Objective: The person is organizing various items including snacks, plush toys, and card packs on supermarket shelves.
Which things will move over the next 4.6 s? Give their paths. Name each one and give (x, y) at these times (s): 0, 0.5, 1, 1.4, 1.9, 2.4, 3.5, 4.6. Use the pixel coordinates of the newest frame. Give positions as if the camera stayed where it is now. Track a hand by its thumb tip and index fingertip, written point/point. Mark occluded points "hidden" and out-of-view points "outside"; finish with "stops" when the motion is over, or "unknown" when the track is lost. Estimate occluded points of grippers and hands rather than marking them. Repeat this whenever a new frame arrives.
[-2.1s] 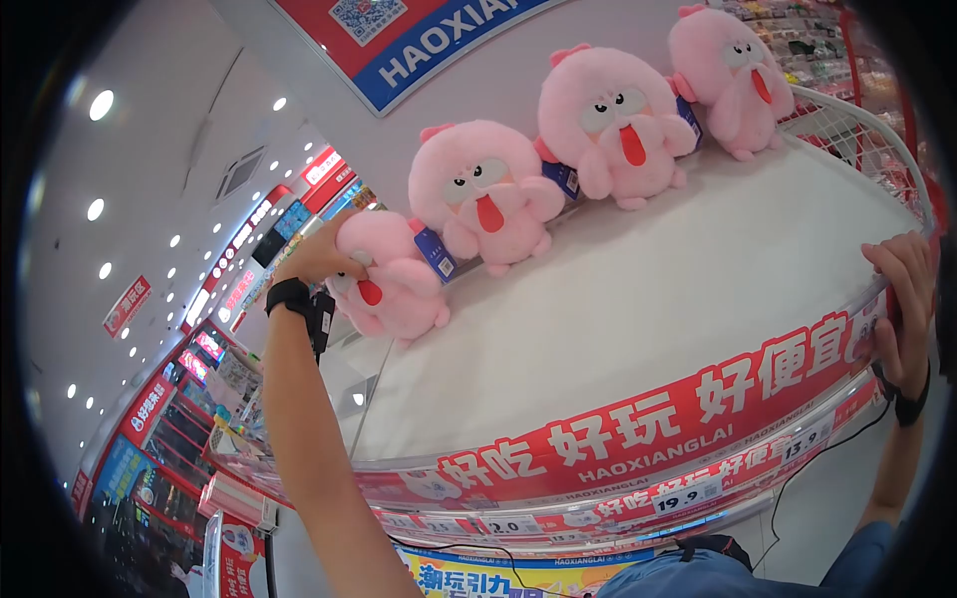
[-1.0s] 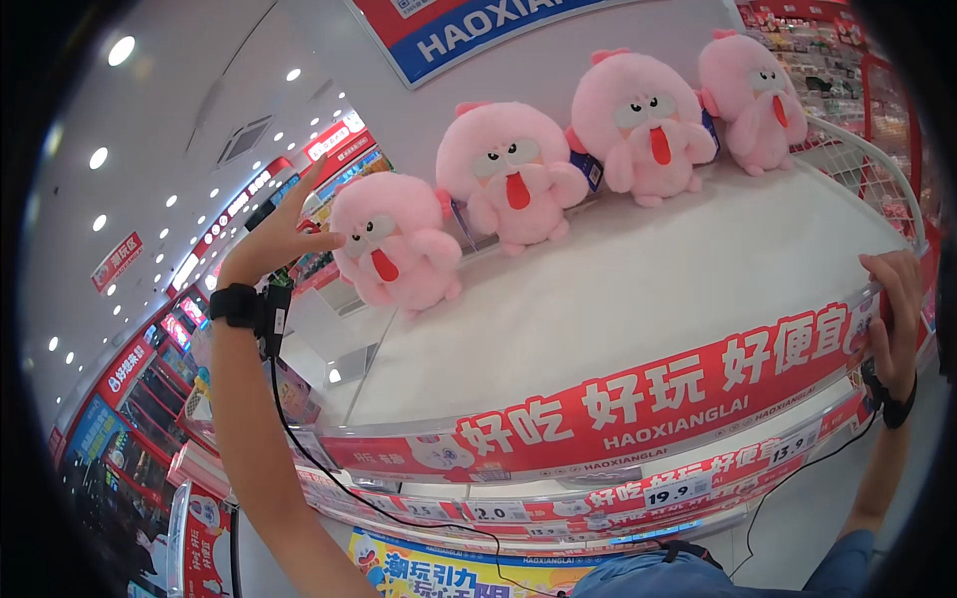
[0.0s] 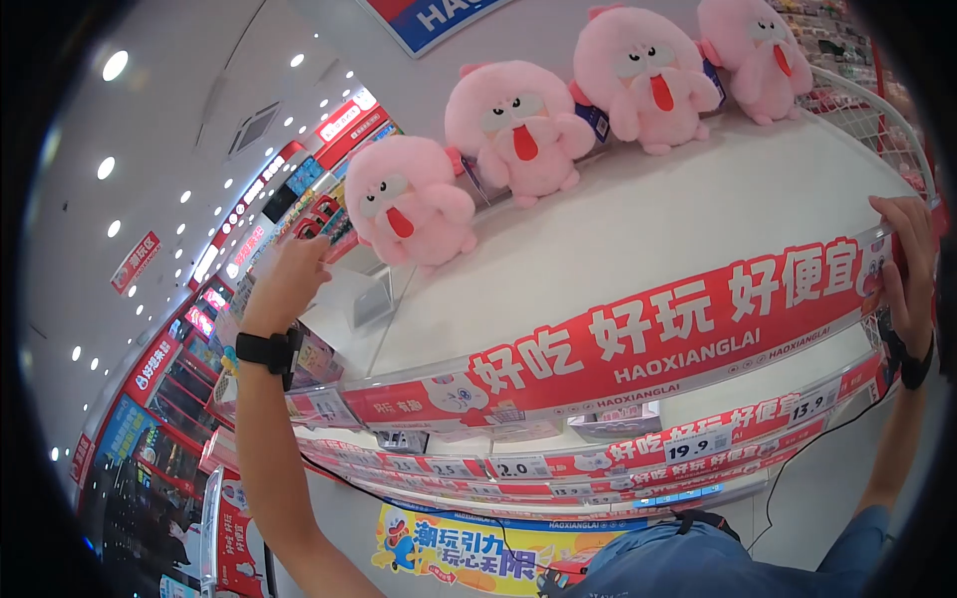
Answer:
translucent plastic shelf divider: (350, 296) (366, 300) (488, 235) (579, 210) (592, 194) (611, 195) (408, 185) (343, 293)
left hand: (326, 275)/(316, 263) (306, 291)/(295, 272) (427, 222)/(417, 226) (522, 196)/(529, 174) (554, 212)/(571, 152) (624, 177)/(563, 136) (329, 181)/(315, 170) (308, 282)/(307, 273)

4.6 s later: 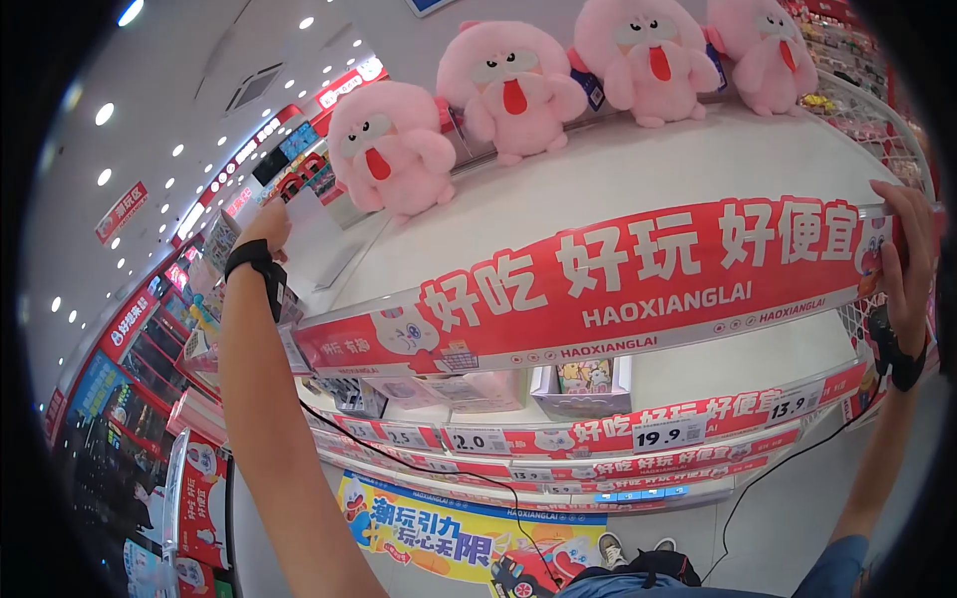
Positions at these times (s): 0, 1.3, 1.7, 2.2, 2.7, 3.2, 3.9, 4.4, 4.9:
stack of green and pink card packs: (585, 375) (585, 375) (592, 354) (588, 359) (628, 394) (652, 488) (627, 456) (613, 460) (603, 463)
lilac cardboard display box: (583, 386) (589, 368) (602, 363) (598, 373) (592, 366) (600, 362) stops
green and pink card pack: hidden hidden hidden hidden hidden hidden (757, 335) (710, 361) (710, 361)
left hand: (281, 224)/(281, 217) (589, 407)/(582, 392) (600, 410)/(594, 393) (601, 410)/(595, 393) (591, 429)/(586, 404) (635, 536)/(666, 489) (635, 495)/(637, 453) (625, 498)/(626, 455) (611, 494)/(621, 455)
right hand: (890, 238)/(884, 188) (741, 416)/(741, 394) (602, 347)/(599, 298) (596, 377)/(583, 335) (669, 417)/(657, 405) (660, 499)/(669, 442) (750, 350)/(770, 321) (689, 464)/(695, 428) (746, 355)/(753, 332)

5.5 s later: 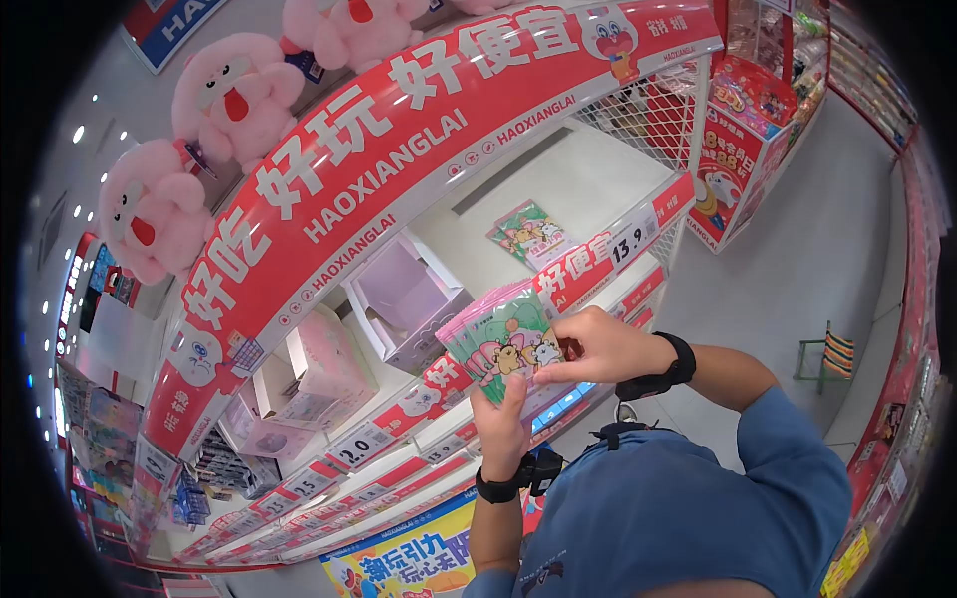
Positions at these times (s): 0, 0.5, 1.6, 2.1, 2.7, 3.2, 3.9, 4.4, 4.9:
stack of green and pink card packs: (505, 344) (512, 349) (492, 356) (489, 364) (489, 369) (485, 358) hidden hidden (493, 246)
green and pink card pack: hidden (558, 215) (532, 222) (532, 222) (532, 222) (532, 222) (532, 222) (532, 222) hidden
green and pink card pack: hidden hidden hidden (568, 220) (550, 205) (543, 202) (543, 202) (543, 202) hidden
green and pink card pack: hidden hidden hidden hidden hidden (582, 162) (568, 210) hidden hidden
green and pink card pack: hidden hidden hidden hidden hidden hidden (519, 299) (577, 208) hidden
left hand: (516, 379)/(506, 353) (529, 381)/(510, 351) (518, 382)/(499, 360) (487, 384)/(498, 359) (476, 396)/(484, 366) (493, 381)/(503, 360) (506, 370)/(524, 357) (428, 357)/(407, 336) (421, 351)/(408, 334)
right hand: (545, 379)/(546, 352) (563, 222)/(570, 195) (578, 204)/(585, 163) (586, 231)/(578, 226) (566, 248)/(551, 206) (584, 177)/(583, 153) (550, 294)/(549, 293) (576, 200)/(594, 183) (519, 284)/(535, 243)

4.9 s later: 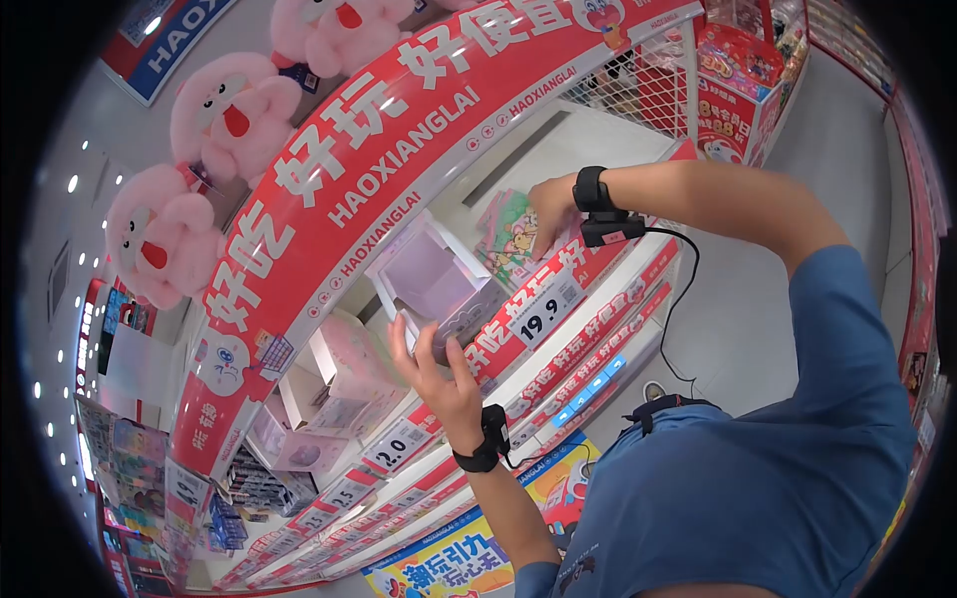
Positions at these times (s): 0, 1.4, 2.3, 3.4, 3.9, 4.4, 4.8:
stack of green and pink card packs: (508, 232) (559, 195) (444, 284) (418, 274) (399, 257) (545, 200) (544, 208)
left hand: (450, 341)/(435, 325) (569, 251)/(495, 212) (435, 295)/(395, 270) (417, 323)/(387, 313) (419, 324)/(386, 314) (415, 310)/(386, 304) (434, 327)/(389, 300)
right hand: (539, 265)/(549, 225) (565, 203)/(553, 182) (477, 267)/(443, 259) (415, 267)/(386, 246) (414, 223)/(396, 200) (544, 173)/(543, 141) (471, 284)/(463, 278)

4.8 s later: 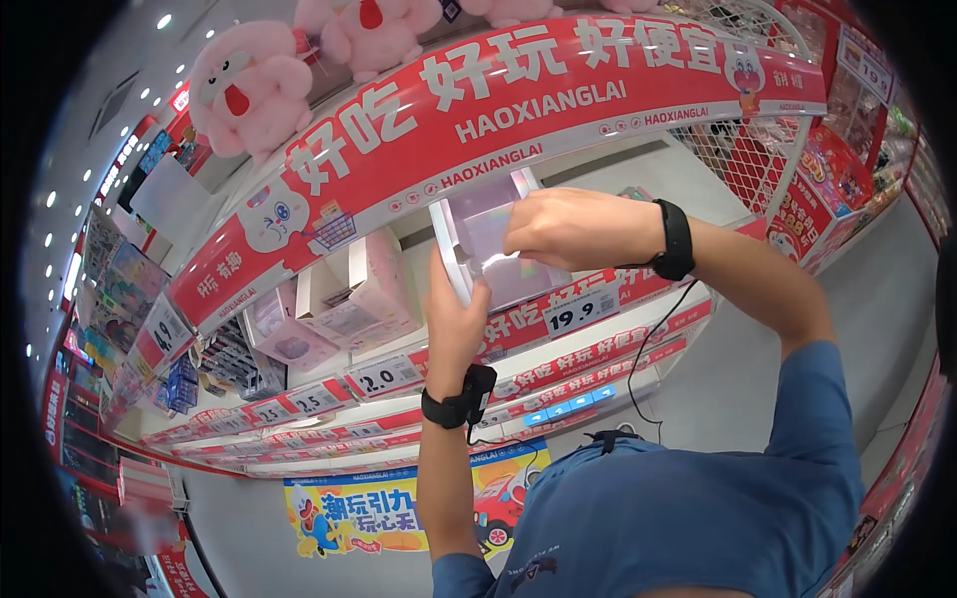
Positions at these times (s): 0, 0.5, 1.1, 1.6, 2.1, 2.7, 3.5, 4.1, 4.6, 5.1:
stack of green and pink card packs: (634, 196) (634, 196) (634, 196) (634, 196) (634, 196) (634, 196) (634, 196) (634, 196) (634, 196) (615, 229)
lilac cardboard display box: (496, 239) (495, 239) (495, 238) (501, 235) (502, 231) (499, 224) (494, 227) (524, 246) stops
left hand: (479, 278)/(448, 236) (486, 286)/(444, 242) (491, 283)/(447, 241) (494, 287)/(449, 244) (503, 281)/(451, 244) (501, 272)/(448, 243) (501, 268)/(446, 242) (489, 257)/(456, 217) (479, 250)/(450, 221) (480, 248)/(451, 227)
right hand: (533, 254)/(527, 245) (522, 247)/(522, 236) (520, 247)/(525, 243) (525, 243)/(529, 242) (483, 257)/(481, 236) (475, 252)/(475, 231) (508, 279)/(506, 265) (534, 227)/(555, 227) (596, 191)/(576, 156) (645, 249)/(612, 205)

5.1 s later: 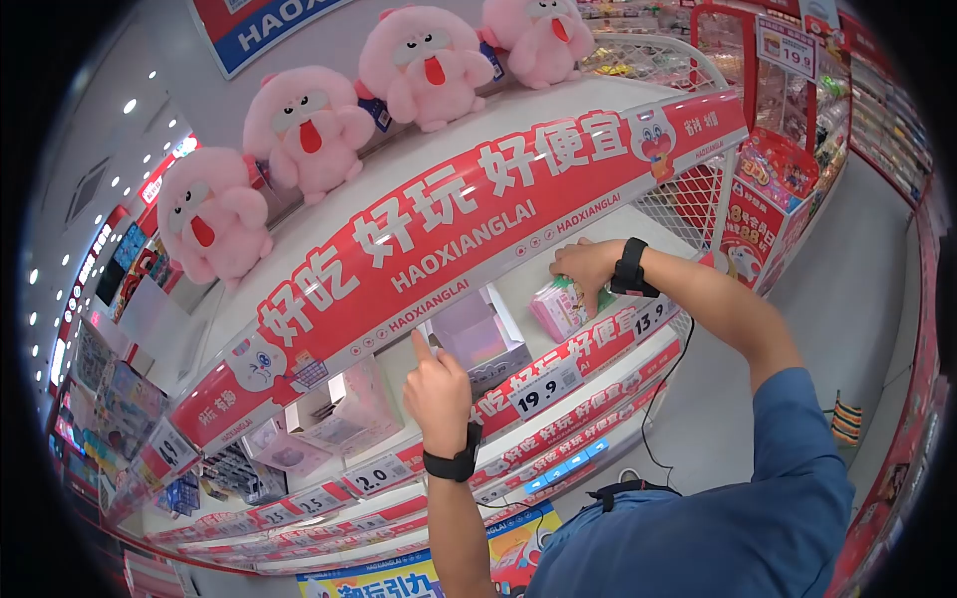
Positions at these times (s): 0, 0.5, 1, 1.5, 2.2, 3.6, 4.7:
stack of green and pink card packs: (565, 305) (581, 305) (566, 374) (509, 397) (535, 409) (544, 405) (577, 453)
left hand: (441, 352)/(413, 335) (480, 401)/(448, 358) (584, 449)/(588, 421) (526, 431)/(536, 390) (578, 462)/(566, 400) (588, 439)/(550, 396) (575, 486)/(581, 417)
right hand: (598, 317)/(561, 280) (593, 301)/(596, 285) (567, 418)/(569, 412) (574, 466)/(532, 418) (578, 475)/(527, 399) (538, 458)/(520, 378) (589, 441)/(534, 434)

